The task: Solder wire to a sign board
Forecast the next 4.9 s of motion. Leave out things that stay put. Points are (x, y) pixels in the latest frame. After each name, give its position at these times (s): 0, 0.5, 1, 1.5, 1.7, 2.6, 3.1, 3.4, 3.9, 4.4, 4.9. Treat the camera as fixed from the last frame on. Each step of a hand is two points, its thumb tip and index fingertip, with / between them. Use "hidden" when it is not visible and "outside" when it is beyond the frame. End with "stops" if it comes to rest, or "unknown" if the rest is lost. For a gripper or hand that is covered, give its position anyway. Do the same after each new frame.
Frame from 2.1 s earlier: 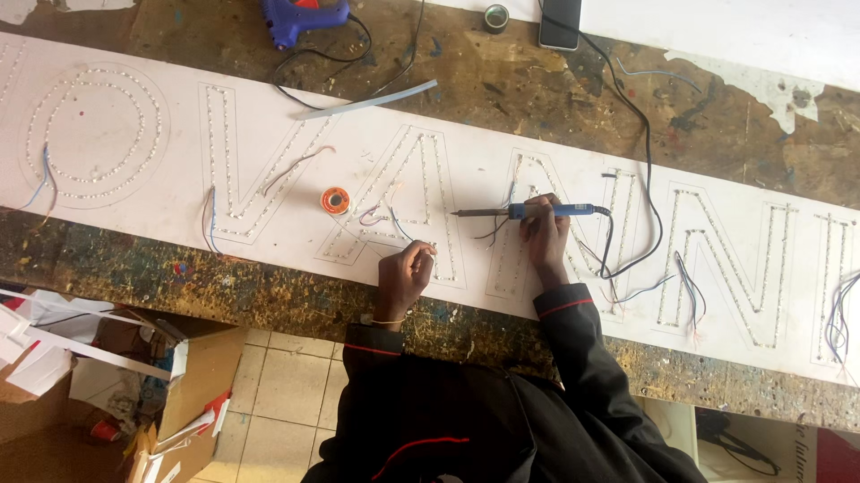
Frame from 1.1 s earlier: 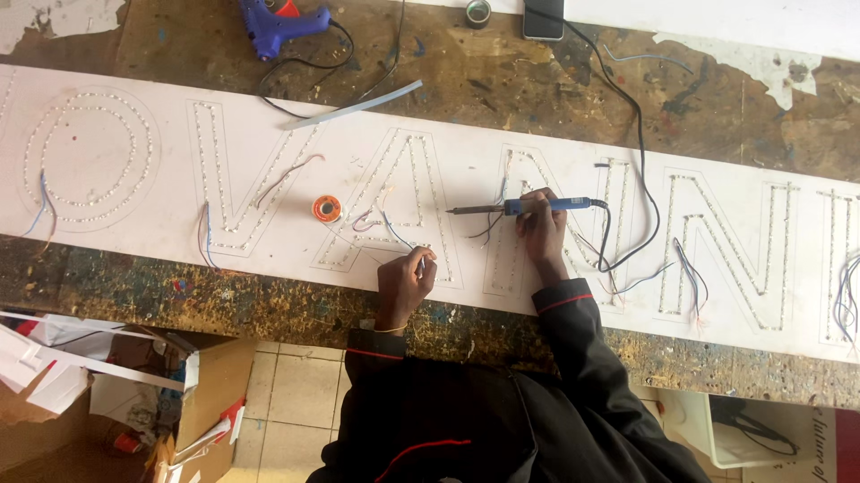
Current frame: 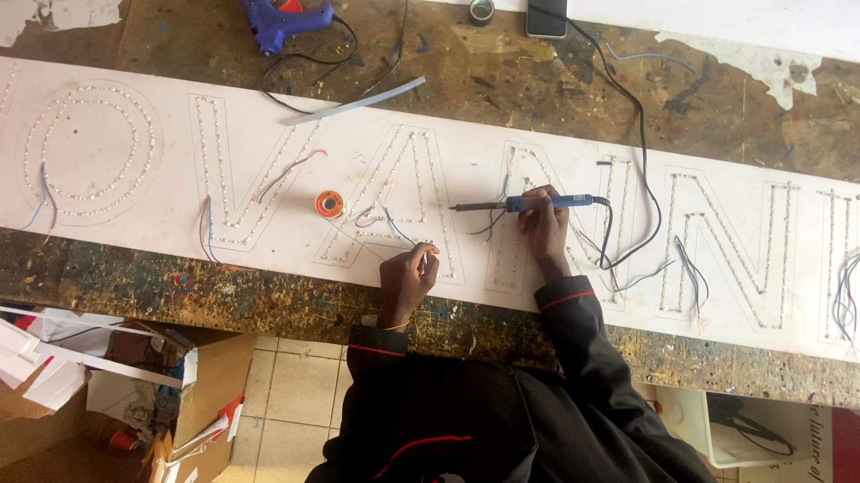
blue soldering iron: (523, 203) (523, 203) (523, 203) (524, 203) (523, 204) (453, 189) (441, 190) stops
left hand: (431, 255)/(436, 255) (429, 254)/(434, 254) (429, 255)/(434, 253) (430, 258)/(430, 264) (423, 252)/(428, 255) (349, 230)/(348, 224) (356, 227)/(353, 224) (358, 227)/(355, 224) (360, 228)/(356, 225) (375, 252)/(372, 241) (338, 221)/(323, 220)
right hand: (542, 189)/(523, 195) (542, 190)/(524, 198) (543, 191)/(523, 199) (543, 191)/(524, 199) (542, 190)/(523, 198) (464, 176)/(452, 184) (452, 177)/(439, 184) (448, 180)/(436, 189) (455, 174)/(440, 184) stops

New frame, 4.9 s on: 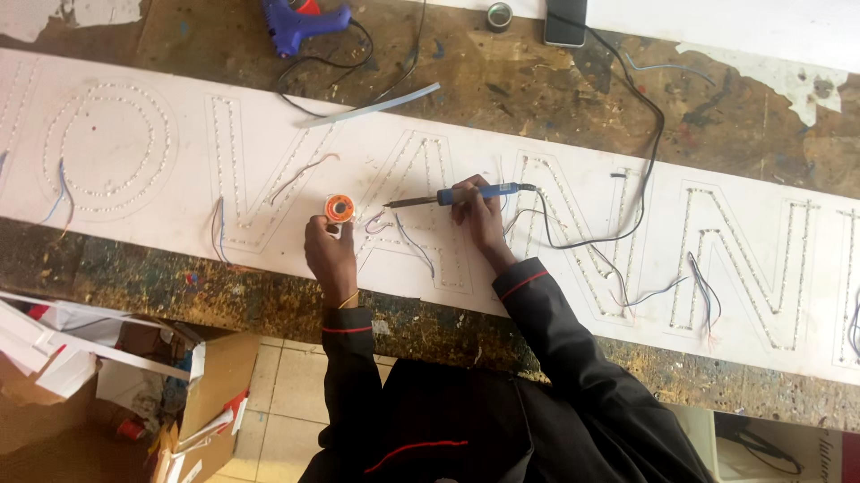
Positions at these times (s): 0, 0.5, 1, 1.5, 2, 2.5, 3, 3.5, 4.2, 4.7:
blue soldering iron: (454, 196) (451, 197) (447, 198) (448, 199) (449, 200) (459, 193) (462, 192) (442, 184) (441, 163) (439, 161)
orange solder spool: (339, 209) (324, 199) stops
left hand: (348, 224)/(333, 223) (379, 242)/(377, 238) (370, 225)/(368, 223) (371, 225)/(370, 225) (370, 226)/(369, 225) (360, 228)/(360, 225) (353, 231)/(352, 228) (351, 229)/(351, 225) (365, 212)/(363, 207) (369, 204)/(367, 201)
right hand: (468, 183)/(453, 192) (463, 183)/(449, 193) (458, 183)/(446, 195) (460, 184)/(447, 196) (460, 186)/(449, 197) (476, 179)/(461, 189) (478, 179)/(465, 188) (453, 175)/(443, 179) (453, 140)/(440, 155) (448, 137)/(438, 152)

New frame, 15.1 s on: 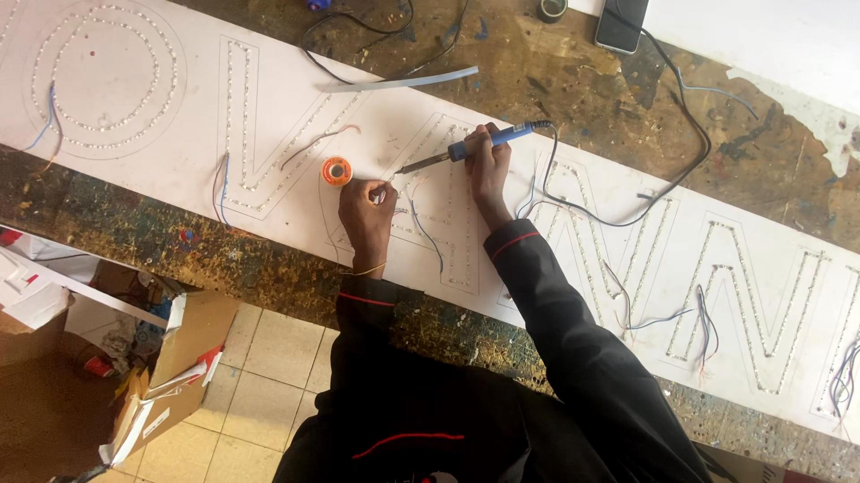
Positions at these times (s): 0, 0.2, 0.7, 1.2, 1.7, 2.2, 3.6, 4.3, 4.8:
left hand: (387, 187)/(384, 189) (386, 187)/(384, 186) (387, 187)/(384, 186) (387, 187)/(384, 187) (372, 205)/(371, 192) (379, 211)/(379, 213) (380, 189)/(380, 188) stops

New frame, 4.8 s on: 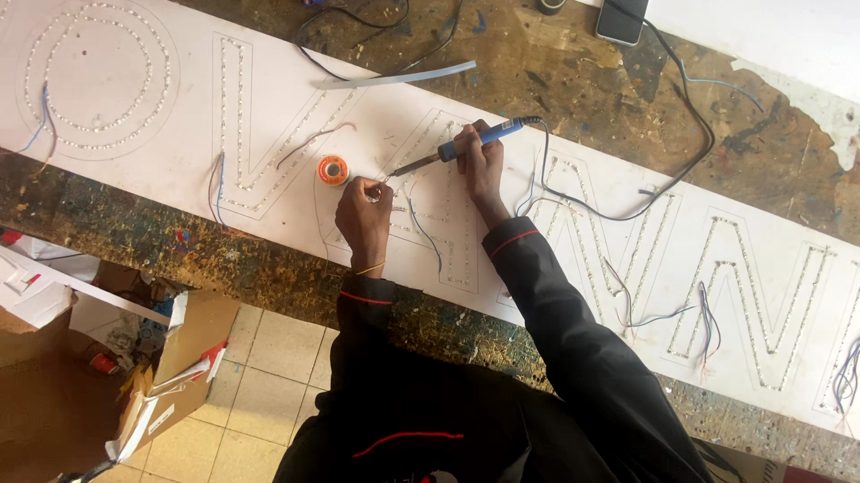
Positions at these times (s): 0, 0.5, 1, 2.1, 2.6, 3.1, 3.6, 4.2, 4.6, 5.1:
blue soldering iron: (456, 149) (456, 148) (455, 148) (460, 145) (461, 144) (462, 143) (467, 138) (551, 197) (566, 219) (563, 220)
left hand: (381, 186)/(379, 186) (382, 188)/(380, 189) (382, 188)/(380, 189) (381, 188)/(380, 190) (381, 187)/(380, 191) (379, 186)/(376, 185) (373, 192)/(373, 185) (389, 212)/(391, 206) (405, 230)/(393, 206) (414, 241)/(399, 209)
right hand: (472, 126)/(455, 140) (471, 126)/(455, 141) (471, 126)/(455, 140) (479, 122)/(461, 137) (480, 119)/(461, 134) (481, 119)/(462, 132) (487, 117)/(467, 130) (579, 181)/(562, 190) (598, 211)/(573, 213) (595, 210)/(572, 210)

